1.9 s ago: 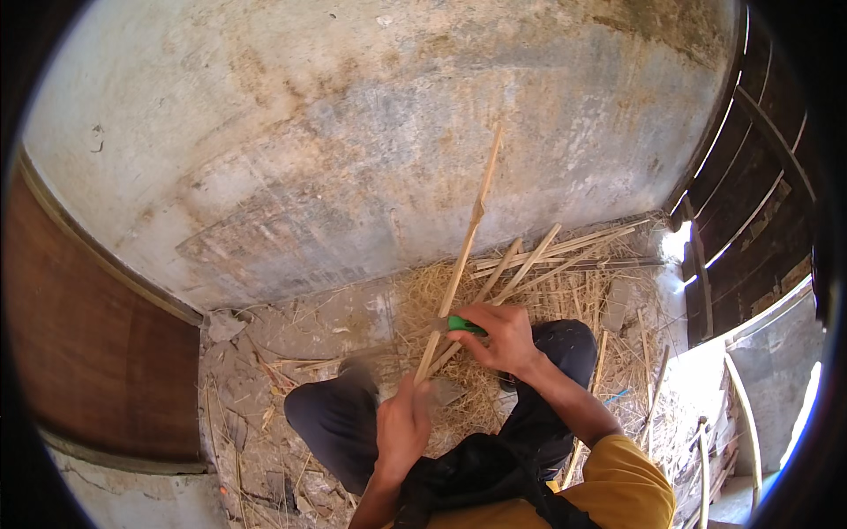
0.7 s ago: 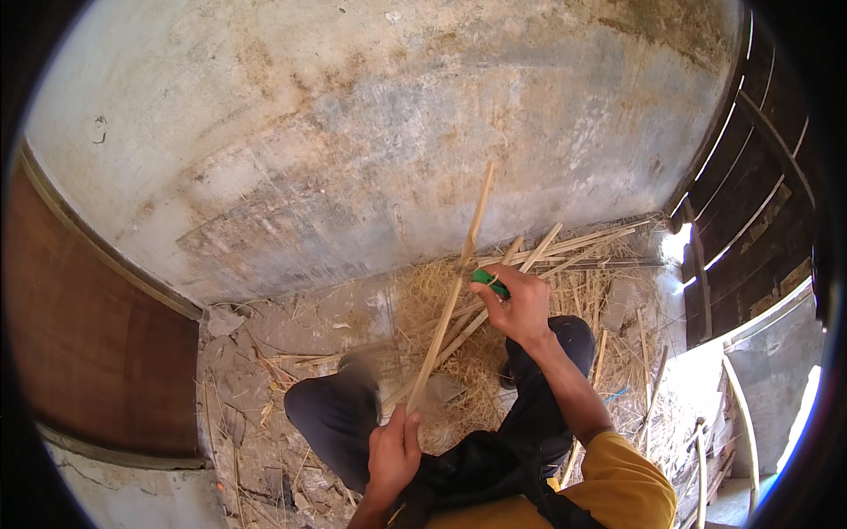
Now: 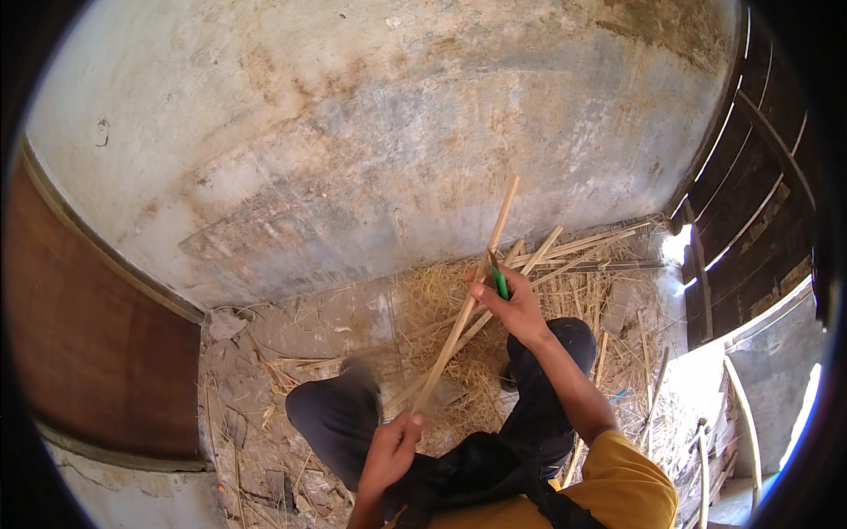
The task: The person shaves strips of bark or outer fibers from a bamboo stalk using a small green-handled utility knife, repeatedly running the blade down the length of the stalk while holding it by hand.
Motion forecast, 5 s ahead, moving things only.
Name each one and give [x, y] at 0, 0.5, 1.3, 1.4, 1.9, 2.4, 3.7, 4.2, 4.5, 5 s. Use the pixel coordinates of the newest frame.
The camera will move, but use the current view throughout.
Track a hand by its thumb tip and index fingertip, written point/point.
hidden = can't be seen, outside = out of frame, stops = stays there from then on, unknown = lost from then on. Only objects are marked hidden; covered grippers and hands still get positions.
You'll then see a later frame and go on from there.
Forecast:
long split bamboo stalk: [468, 304] [478, 298] [477, 295] [477, 295] [476, 294] [475, 296] [415, 271] [420, 268] [482, 281] [482, 279]
green-handled utility knife: [500, 282] [517, 277] [525, 276] [524, 276] [522, 277] [519, 276] [517, 301] [519, 279] [512, 289] [514, 291]
left hand: [418, 415]/[426, 427] [420, 405]/[425, 397] [414, 401]/[430, 402] [416, 402]/[427, 405] [420, 403]/[430, 397] [422, 401]/[435, 402] [386, 373]/[402, 386] [391, 371]/[407, 385] [430, 385]/[446, 391] [439, 386]/[450, 383]
right hand: [471, 284]/[470, 279] [490, 280]/[479, 275] [493, 275]/[492, 276] [492, 276]/[492, 277] [491, 277]/[489, 277] [490, 277]/[488, 279] [493, 323]/[499, 322] [491, 280]/[490, 265] [477, 296]/[469, 284] [480, 296]/[473, 286]

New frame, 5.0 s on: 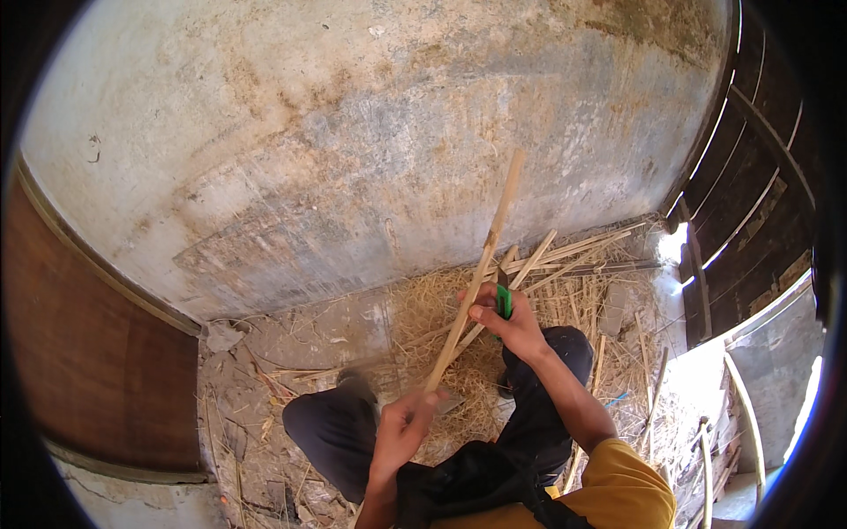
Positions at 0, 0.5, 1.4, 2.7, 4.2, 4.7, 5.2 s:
long split bamboo stalk: [472, 291] [445, 266] [435, 265] [440, 285] [434, 314] [424, 317] [457, 314]
green-handled utility knife: [504, 303] [461, 340] [451, 346] [465, 328] [467, 319] [499, 277] [503, 302]
left hand: [432, 399]/[443, 395] [418, 385]/[428, 380] [412, 382]/[421, 383] [411, 400]/[420, 414] [405, 428]/[411, 445] [397, 430]/[400, 444] [427, 424]/[425, 423]
right hand: [470, 309]/[463, 299] [449, 352]/[452, 331] [439, 358]/[445, 335] [452, 337]/[458, 319] [453, 325]/[463, 312] [490, 284]/[487, 284] [466, 309]/[466, 304]

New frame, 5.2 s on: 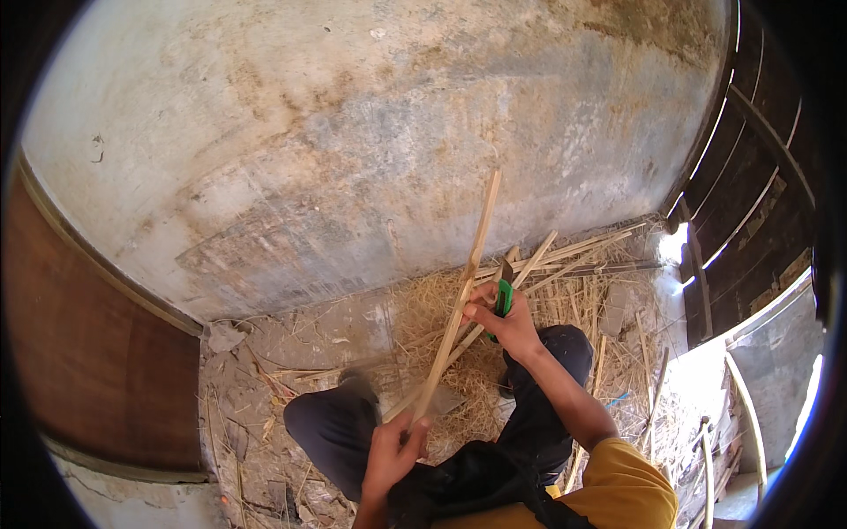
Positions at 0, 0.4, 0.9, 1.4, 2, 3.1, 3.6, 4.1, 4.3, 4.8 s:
long split bamboo stalk: [458, 312] [448, 320] [454, 317] [420, 328] [430, 323] [429, 324] [428, 341] stops
green-handled utility knife: [503, 300] [494, 303] [497, 302] [537, 279] [462, 335] [461, 333] [472, 319] [474, 316] [478, 317] [506, 294]
left hand: [428, 422]/[426, 421] [441, 374]/[443, 370] [443, 367]/[448, 374] [414, 370]/[423, 378] [421, 371]/[430, 378] [421, 376]/[424, 383] [419, 388]/[423, 402] [420, 388]/[429, 394] [418, 385]/[424, 391] [416, 383]/[417, 390]
right hand: [467, 307]/[466, 303] [460, 315]/[463, 315] [467, 310]/[465, 308] [505, 285]/[504, 279] [451, 345]/[452, 323] [449, 343]/[455, 323] [459, 328]/[465, 309] [458, 325]/[466, 306] [462, 325]/[469, 309] [486, 304]/[484, 285]

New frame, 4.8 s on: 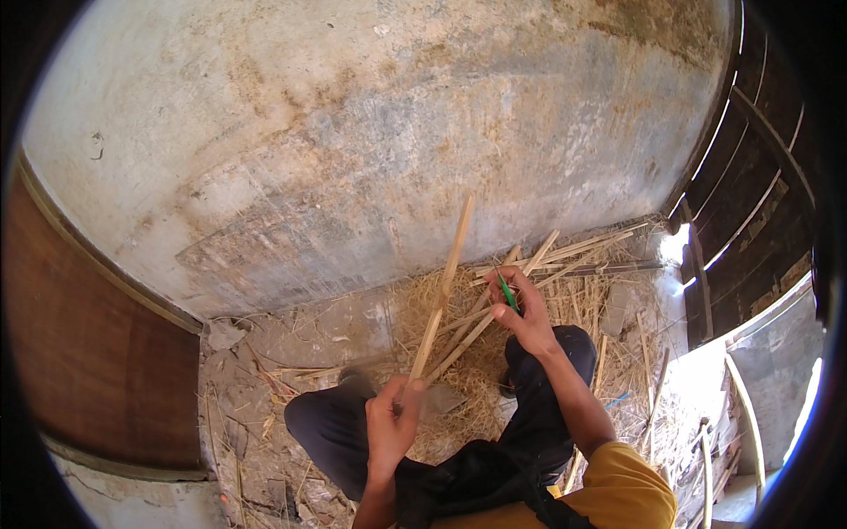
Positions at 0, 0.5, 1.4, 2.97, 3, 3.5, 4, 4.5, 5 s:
long split bamboo stalk: [427, 340] [443, 344] [450, 341] [437, 304] [437, 304] [438, 312] [439, 325] [466, 313] [473, 309]
green-handled utility knife: [510, 295] [499, 312] [502, 310] [453, 343] [453, 343] [465, 326] [479, 308] [487, 308] [504, 293]
left hand: [419, 384]/[420, 390] [429, 384]/[426, 383] [429, 392]/[441, 400] [421, 374]/[425, 368] [421, 374]/[425, 369] [420, 381]/[422, 380] [420, 394]/[425, 386] [440, 405]/[445, 392] [426, 419]/[431, 413]
right hand: [490, 304]/[488, 286] [461, 321]/[468, 316] [468, 326]/[473, 325] [445, 353]/[444, 330] [444, 353]/[444, 330] [455, 332]/[460, 314] [466, 314]/[472, 298] [463, 314]/[458, 313] [479, 300]/[474, 300]

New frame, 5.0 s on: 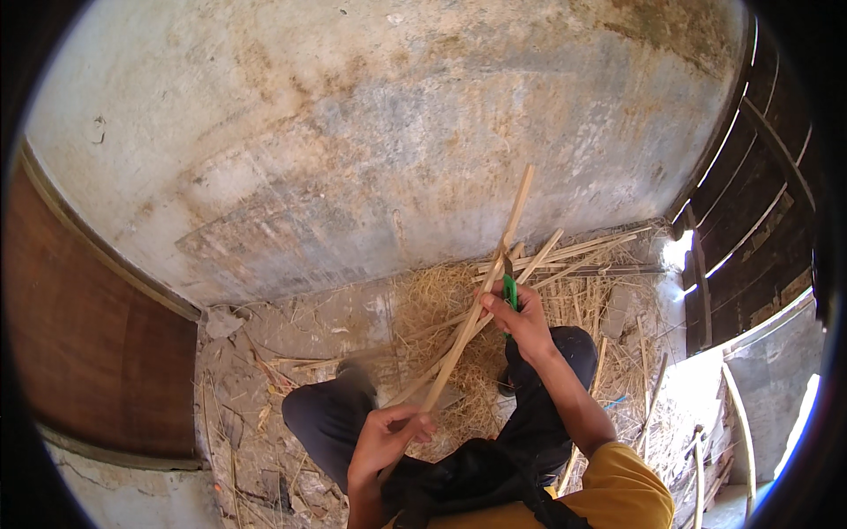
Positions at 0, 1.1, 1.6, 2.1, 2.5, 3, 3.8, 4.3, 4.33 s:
long split bamboo stalk: [478, 307] [461, 247] [460, 240] [462, 255] [473, 282] [471, 289] [460, 315] [427, 288] [427, 285]
green-handled utility knife: [510, 291] [461, 338] [462, 337] [474, 322] [505, 285] [501, 295] [511, 284] [498, 291] [499, 296]
left hand: [425, 417]/[431, 411] [421, 381]/[428, 372] [421, 378]/[423, 366] [419, 392]/[421, 384] [419, 417]/[421, 411] [406, 420]/[408, 419] [401, 435]/[398, 429] [386, 423]/[391, 423] [386, 422]/[391, 422]
right hand: [484, 298]/[479, 297] [452, 348]/[457, 328] [450, 346]/[458, 327] [462, 326]/[472, 310] [488, 292]/[496, 278] [484, 300]/[492, 285] [496, 287]/[505, 274] [495, 289]/[487, 291] [490, 297]/[486, 294]

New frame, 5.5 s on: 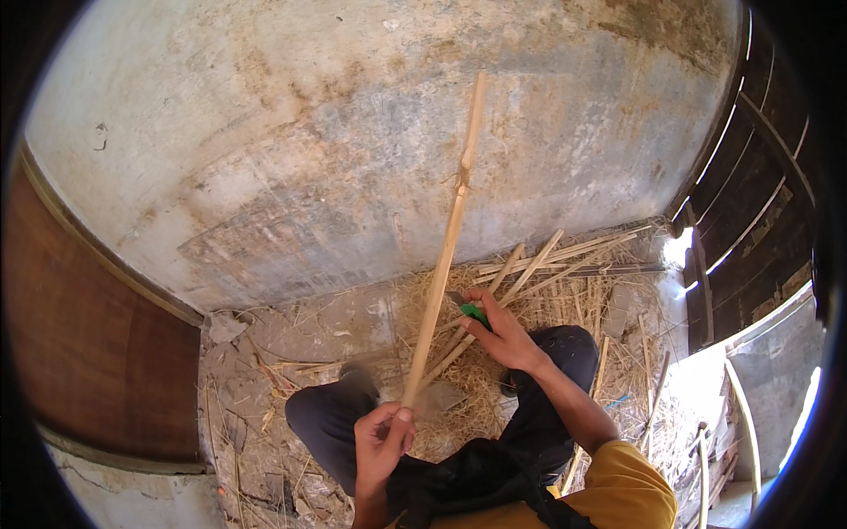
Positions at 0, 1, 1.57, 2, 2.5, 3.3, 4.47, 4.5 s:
long split bamboo stalk: [446, 254] [380, 252] [341, 235] [384, 231] [432, 239] [430, 227] [443, 268] [443, 270]
green-handled utility knife: [475, 315] [456, 342] [423, 336] [451, 343] [477, 318] [451, 348] [476, 315] [476, 315]
left hand: [406, 409]/[415, 412] [422, 393]/[392, 390] [401, 381]/[376, 387] [424, 388]/[399, 389] [407, 373]/[415, 381] [406, 370]/[417, 386] [412, 406]/[419, 427] [410, 406]/[418, 428]
right hand: [465, 318]/[463, 304] [466, 325]/[455, 313] [483, 319]/[478, 289] [453, 340]/[433, 329] [471, 324]/[460, 303] [446, 359]/[445, 335] [469, 322]/[472, 302] [469, 323]/[471, 303]

